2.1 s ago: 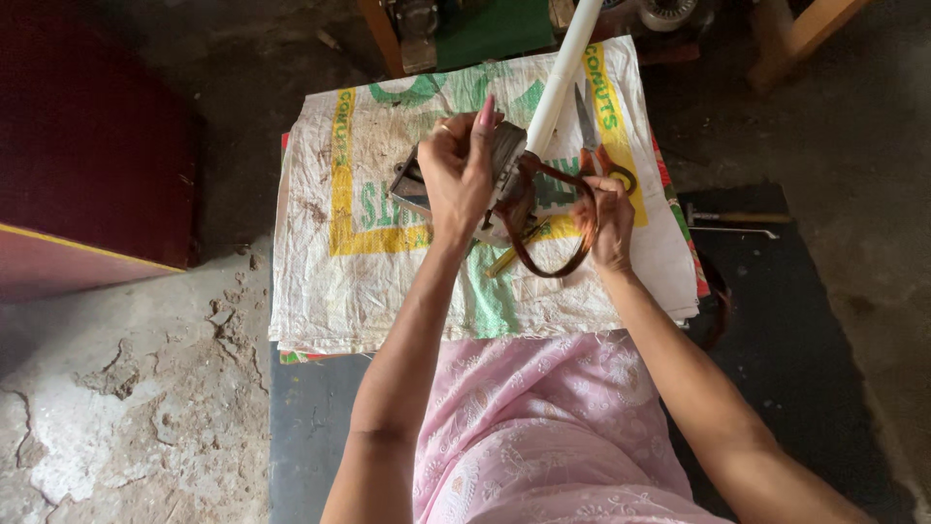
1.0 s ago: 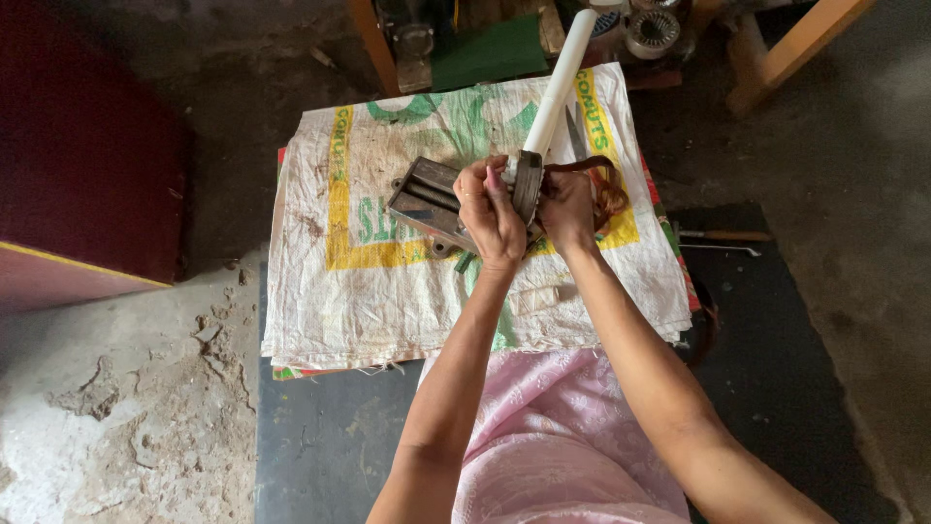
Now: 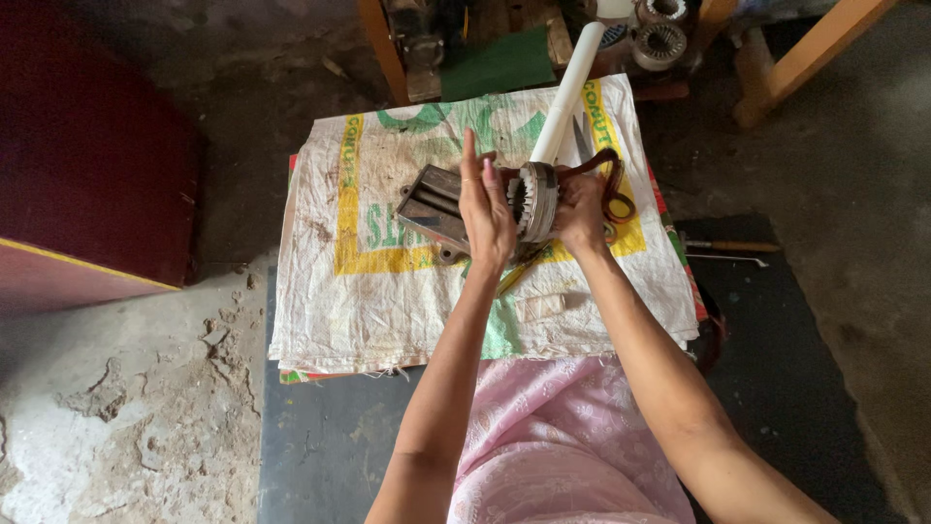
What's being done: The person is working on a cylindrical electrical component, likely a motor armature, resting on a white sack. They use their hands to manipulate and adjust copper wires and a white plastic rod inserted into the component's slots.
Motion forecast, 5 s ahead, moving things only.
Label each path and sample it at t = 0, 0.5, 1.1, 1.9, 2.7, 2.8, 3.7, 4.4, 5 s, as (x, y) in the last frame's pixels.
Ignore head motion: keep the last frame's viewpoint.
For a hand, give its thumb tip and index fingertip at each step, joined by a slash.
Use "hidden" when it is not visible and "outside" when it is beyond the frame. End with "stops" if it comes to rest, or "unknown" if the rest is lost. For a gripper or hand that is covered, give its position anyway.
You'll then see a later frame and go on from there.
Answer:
slotted metal motor stator: (535, 201) (532, 202) (524, 196) (494, 197) (494, 195) (493, 195) (491, 195) (497, 193) (498, 192)
copper wire coil: (605, 180) (603, 176) (604, 174) (596, 192) (584, 193) (584, 195) (581, 196) (580, 194) (587, 185)
left hand: (484, 163)/(468, 131) (465, 152)/(498, 145) (499, 144)/(512, 169) (480, 133)/(498, 168) (475, 133)/(486, 173) (474, 132)/(484, 174) (471, 131)/(485, 177) (480, 132)/(488, 174) (476, 132)/(492, 166)
right hand: (539, 199)/(538, 194) (543, 196)/(538, 176) (536, 188)/(533, 175) (506, 189)/(515, 184) (525, 249)/(553, 212) (512, 290)/(513, 274) (506, 292)/(512, 295) (601, 173)/(597, 148) (549, 180)/(552, 189)

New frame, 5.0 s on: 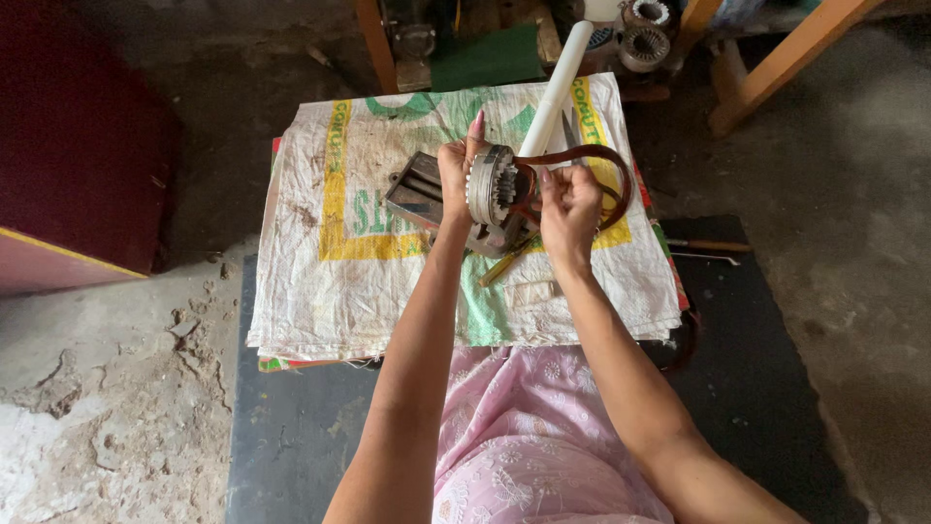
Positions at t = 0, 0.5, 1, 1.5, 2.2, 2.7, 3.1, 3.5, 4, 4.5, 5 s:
slotted metal motor stator: (492, 185) (496, 185) (494, 187) (496, 185) (490, 189) (494, 196) (496, 203) (494, 207) (491, 193) stops
copper wire coil: (579, 182) (585, 185) (588, 183) (584, 183) (582, 184) (581, 184) (580, 195) (575, 199) (580, 192) (581, 202) (582, 205)
right hand: (544, 174)/(546, 183) (533, 178)/(534, 171) (519, 179)/(532, 171) (528, 171)/(526, 163) (523, 189)/(525, 180) (523, 194)/(521, 176) (520, 194)/(521, 185) (516, 195)/(521, 187) (520, 188)/(523, 172) (489, 211)/(535, 174) (460, 205)/(510, 180)

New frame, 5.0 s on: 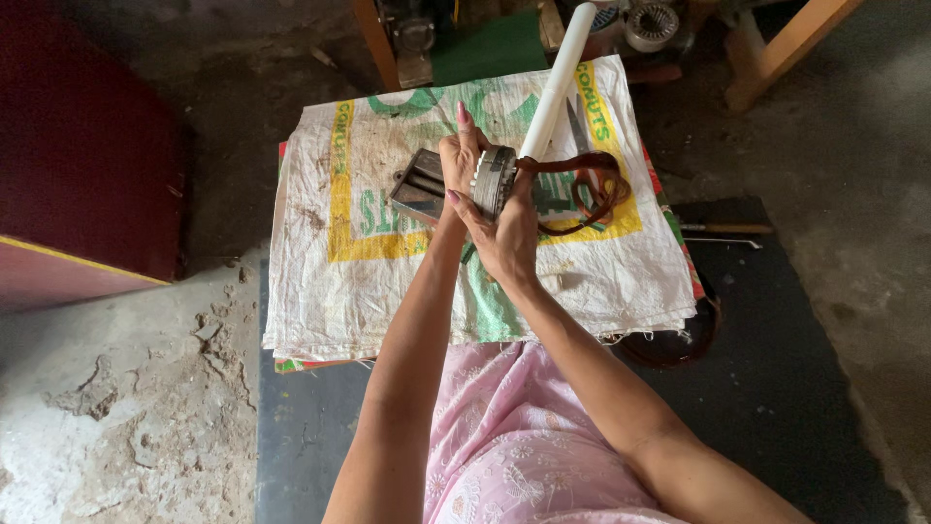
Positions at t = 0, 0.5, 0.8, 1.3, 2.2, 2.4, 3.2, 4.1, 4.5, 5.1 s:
slotted metal motor stator: (493, 180) (490, 175) (490, 172) (520, 149) (509, 162) (516, 166) (495, 168) stops
copper wire coil: (582, 186) (586, 177) (583, 163) (492, 118) (526, 194) (527, 192) (517, 184) stops
left hand: (460, 112)/(484, 157) (453, 111)/(482, 152) (450, 113)/(485, 147) (438, 109)/(461, 126) (526, 188)/(484, 86) (525, 181)/(485, 96) (487, 159)/(472, 115) (491, 160)/(478, 118) stops
right hand: (455, 195)/(506, 166) (460, 212)/(513, 183) (463, 191)/(496, 178) (533, 167)/(514, 141) (527, 180)/(486, 141) (544, 113)/(538, 70) (541, 168)/(541, 158) (569, 201)/(568, 189) (559, 184)/(572, 173) (492, 213)/(526, 146)

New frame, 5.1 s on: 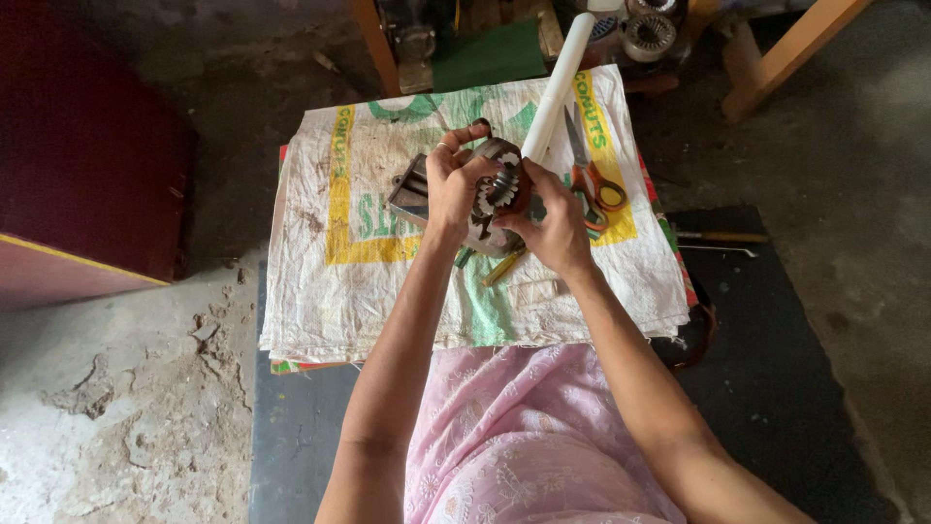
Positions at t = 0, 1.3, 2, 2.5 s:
left hand: (491, 164)/(482, 129) (495, 166)/(497, 142) stops
right hand: (491, 224)/(525, 158) (512, 175)/(516, 156) (493, 238)/(503, 206) (504, 230)/(506, 209)

